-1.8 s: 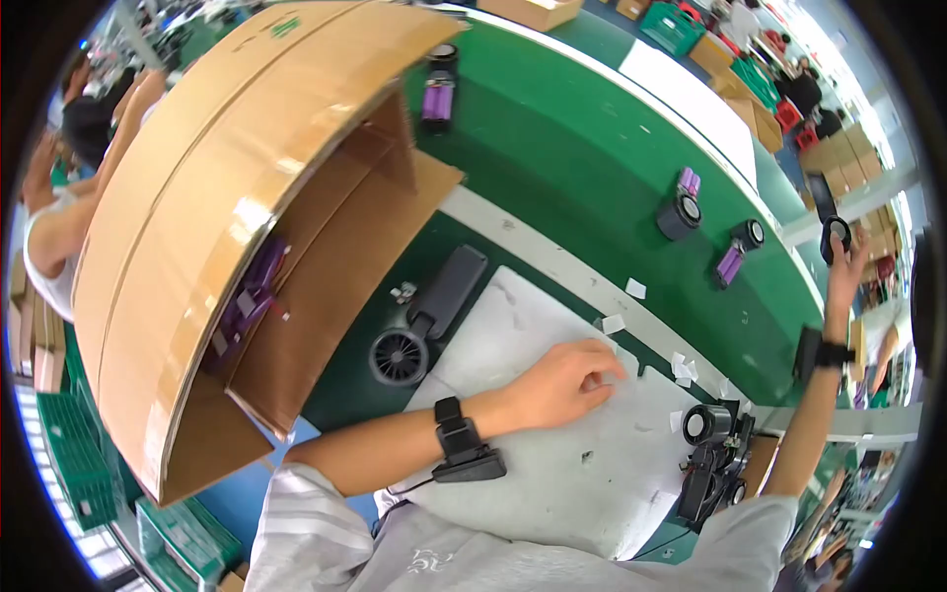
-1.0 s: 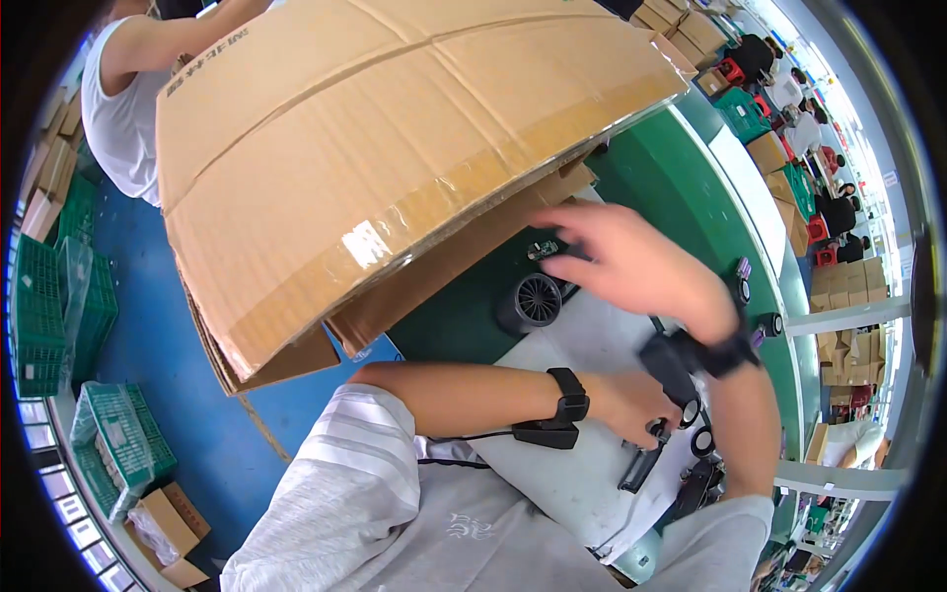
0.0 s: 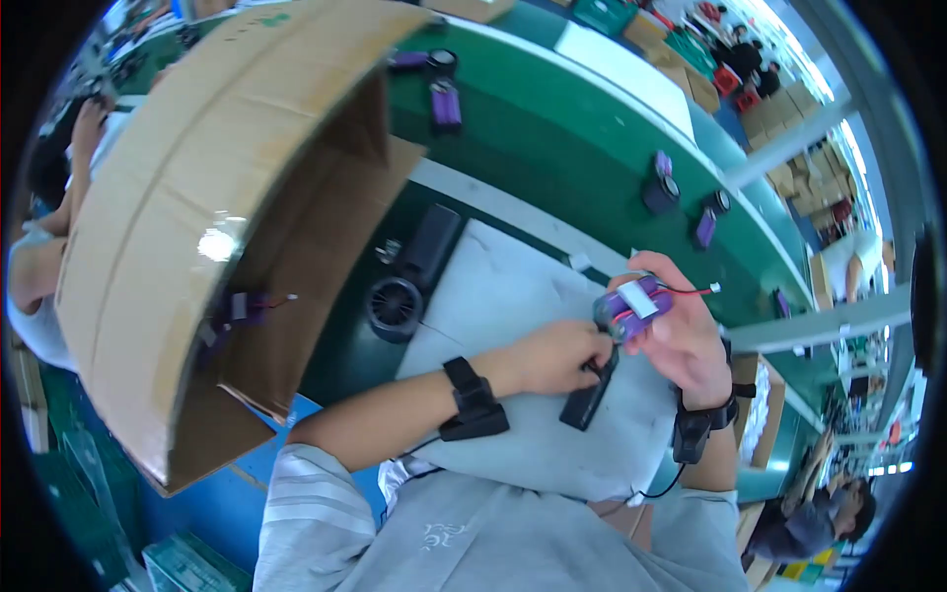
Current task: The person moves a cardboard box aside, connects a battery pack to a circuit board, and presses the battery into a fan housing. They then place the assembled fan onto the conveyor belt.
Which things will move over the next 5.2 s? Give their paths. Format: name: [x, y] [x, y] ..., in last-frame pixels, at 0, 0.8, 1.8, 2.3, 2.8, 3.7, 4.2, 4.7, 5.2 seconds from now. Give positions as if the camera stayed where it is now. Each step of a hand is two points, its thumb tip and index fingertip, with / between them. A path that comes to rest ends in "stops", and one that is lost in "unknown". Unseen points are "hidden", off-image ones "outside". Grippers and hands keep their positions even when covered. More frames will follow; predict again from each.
purple battery pack: [636, 308] [618, 411] [613, 414] [629, 397] [629, 398] [631, 389] [628, 387] [635, 390] [636, 393]
right hand: [648, 316]/[625, 274] [591, 393]/[601, 389] [587, 393]/[590, 383] [595, 391]/[598, 383] [593, 391]/[598, 386] [590, 384]/[612, 360] [590, 381]/[607, 359] [598, 384]/[611, 365] [602, 388]/[611, 372]

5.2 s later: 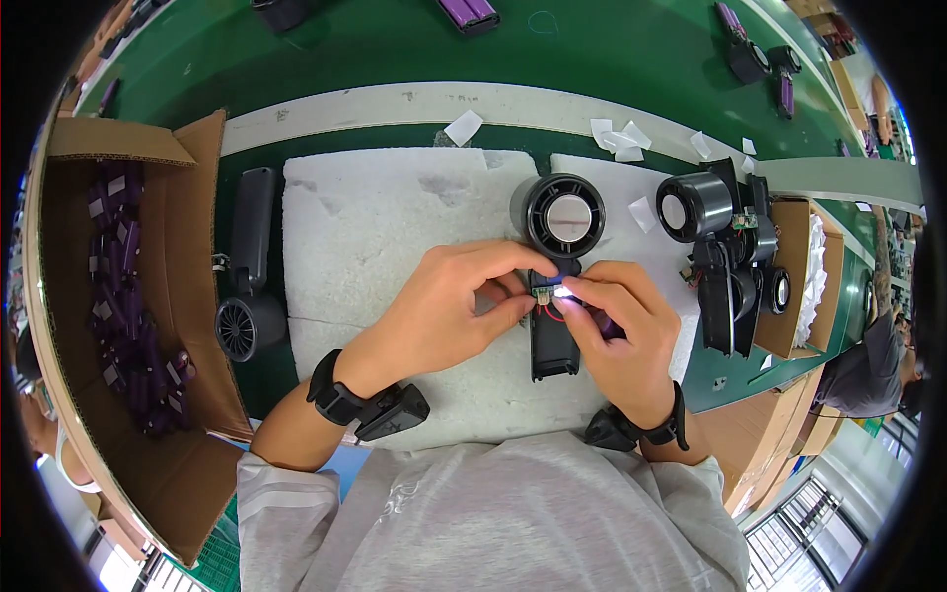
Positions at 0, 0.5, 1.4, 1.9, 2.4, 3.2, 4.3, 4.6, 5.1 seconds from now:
black handheld fan housing with circuit board: [558, 272] [559, 273] [543, 264] [545, 265] [543, 271] [527, 267] [529, 273] [523, 274] [515, 282]
purple battery pack: [605, 323] [611, 315] [592, 314] [587, 312] [589, 314] [595, 295] [574, 386] [552, 364] [536, 345]
white adhesive backing paper: hidden hidden [611, 327] [606, 324] [609, 329] [765, 97] [726, 87] stops
right hand: [565, 302]/[568, 282] [566, 296]/[577, 263] [620, 314]/[623, 294] [602, 324]/[611, 314] [608, 329]/[613, 324] [749, 194]/[772, 163] [586, 429]/[563, 324] [559, 395]/[552, 310] [546, 371]/[548, 324]

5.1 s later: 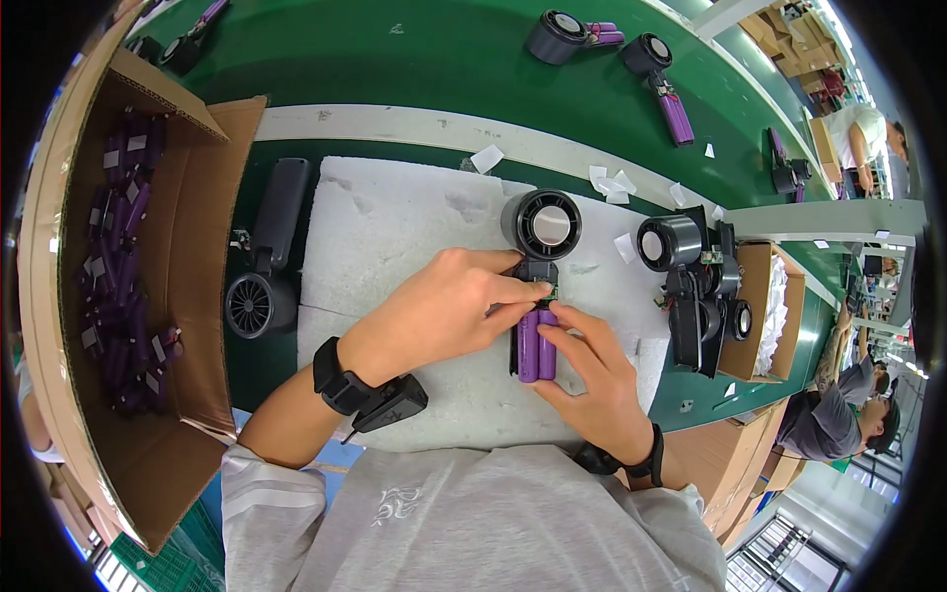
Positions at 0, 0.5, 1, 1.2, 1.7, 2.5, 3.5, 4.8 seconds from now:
black handheld fan housing with circuit board: [539, 277] [536, 278] [544, 284] [536, 291] [492, 0] stops
purple battery pack: [537, 345] [534, 337] [536, 342] [528, 349] [490, 30] stops
black handheld fan housing with circuit board: hidden hidden hidden hidden outside outside [546, 294] [555, 288]
left hand: [526, 307]/[544, 288] [521, 330]/[546, 288] [521, 321]/[541, 283] [514, 322]/[535, 280] [501, 239]/[513, 196] [515, 249]/[522, 233] [544, 290]/[550, 268] [520, 333]/[534, 305]
right hand: [533, 381]/[541, 335] [538, 372]/[549, 338] [528, 371]/[533, 305] [528, 368]/[530, 308] [558, 85]/[556, 37] [628, 9]/outside [226, 304]/[221, 257] [545, 322]/[553, 313]

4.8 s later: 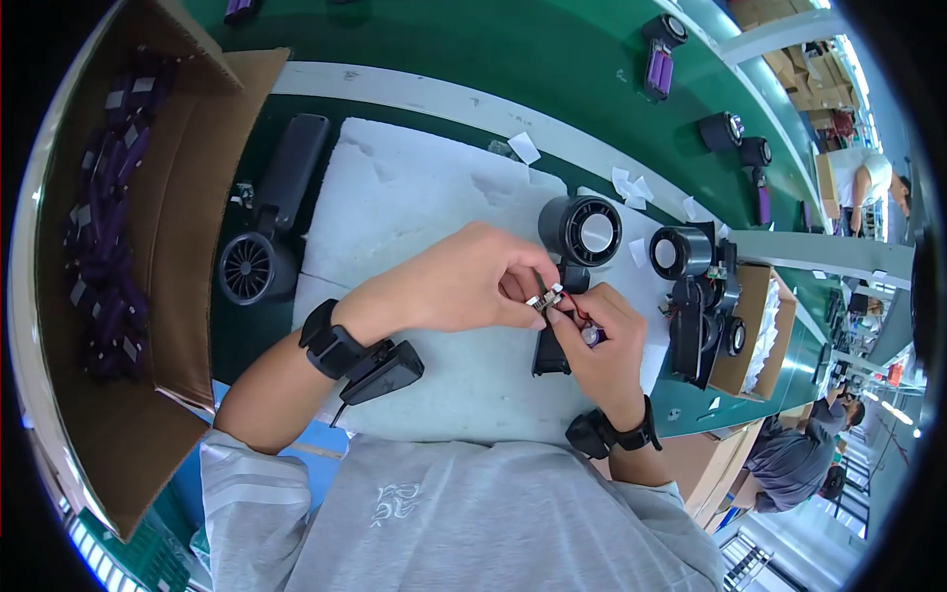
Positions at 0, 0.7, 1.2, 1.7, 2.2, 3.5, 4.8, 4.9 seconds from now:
left hand: [530, 324]/[547, 297] [523, 319]/[548, 309] [527, 324]/[546, 311] [537, 322]/[547, 302] [518, 312]/[554, 286] [523, 303]/[560, 275] [528, 301]/[557, 278] [530, 299]/[558, 276]
right hand: [552, 315]/[562, 307] [548, 323]/[554, 318] [549, 327]/[554, 318] [547, 319]/[551, 304] [540, 324]/[542, 311] [549, 308]/[575, 275] [566, 306]/[576, 287] [566, 305]/[576, 286]

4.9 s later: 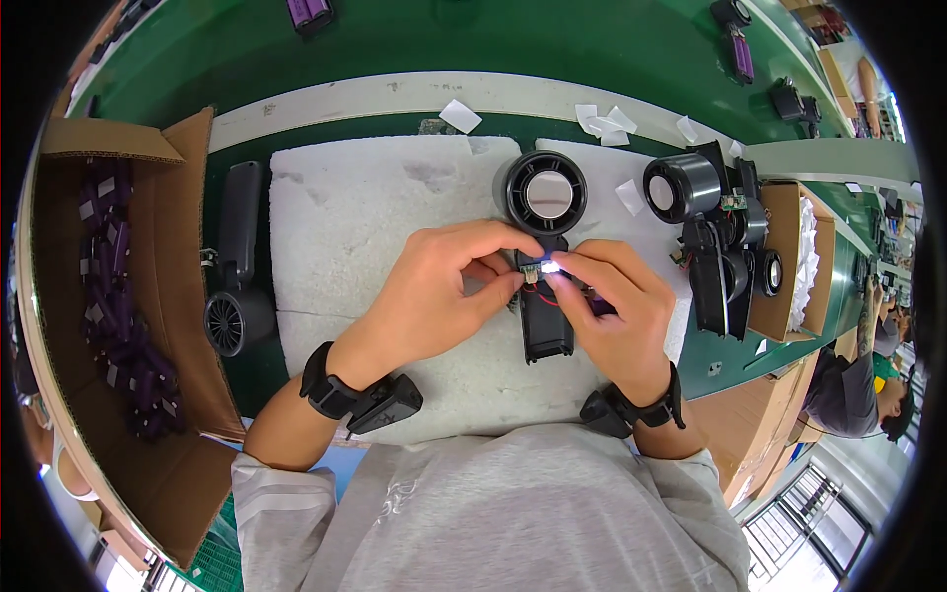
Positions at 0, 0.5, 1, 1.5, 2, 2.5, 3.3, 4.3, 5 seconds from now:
purple battery pack: [599, 303] [600, 298] [615, 339] [598, 306] [597, 307] [599, 305] [597, 348] [575, 390] [543, 346]
left hand: [510, 282]/[535, 251] [510, 281]/[546, 262] [513, 282]/[552, 265] [528, 276]/[553, 259] [518, 290]/[558, 263] [522, 290]/[554, 264] [530, 289]/[558, 265] [538, 301]/[557, 267] [530, 299]/[556, 266]
right hand: [556, 279]/[559, 258] [556, 280]/[563, 245] [591, 355]/[597, 271] [613, 320]/[620, 306] [615, 322]/[621, 315] [618, 321]/[623, 310] [602, 349]/[592, 288] [599, 420]/[578, 315] [561, 375]/[560, 298]

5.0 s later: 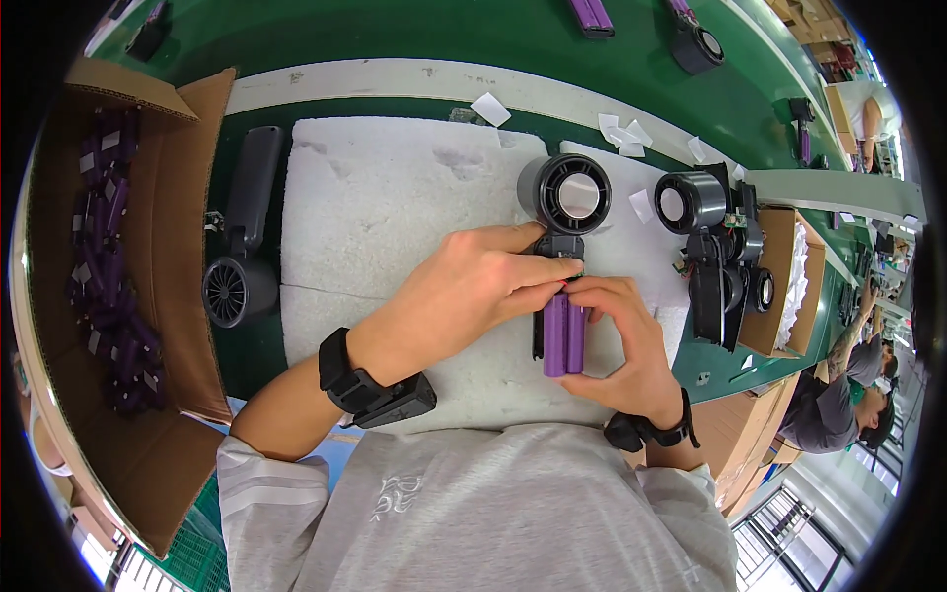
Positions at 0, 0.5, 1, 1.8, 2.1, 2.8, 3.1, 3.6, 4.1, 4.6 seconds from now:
black handheld fan housing with circuit board: [561, 252] [562, 250] [566, 251] outside stops
purple battery pack: [564, 334] [560, 323] [560, 320] outside stops
black handheld fan housing with circuit board: [700, 241] [700, 241] [700, 241] [700, 241] [696, 253] [567, 235] [545, 264] [558, 272] [543, 266] [563, 256]
purple battery pack: hidden hidden hidden hidden hidden hidden hidden hidden [345, 261] [615, 291]
left hand: [540, 294]/[568, 264] [546, 296]/[570, 262] [544, 318]/[577, 266] [521, 214]/[533, 144] [525, 208]/[535, 162] [567, 243]/[550, 217] [565, 224]/[562, 201] [559, 171]/[561, 148] [558, 242]/[576, 221] [507, 277]/[537, 274]
right hand: [561, 372]/[569, 295] [560, 358]/[563, 321] [552, 352]/[563, 287] [577, 158]/[601, 92] [685, 222]/[704, 148] [604, 204]/[614, 145] [249, 311]/[210, 258] [201, 331]/[190, 317] [288, 228]/[296, 175] [611, 250]/[594, 253]

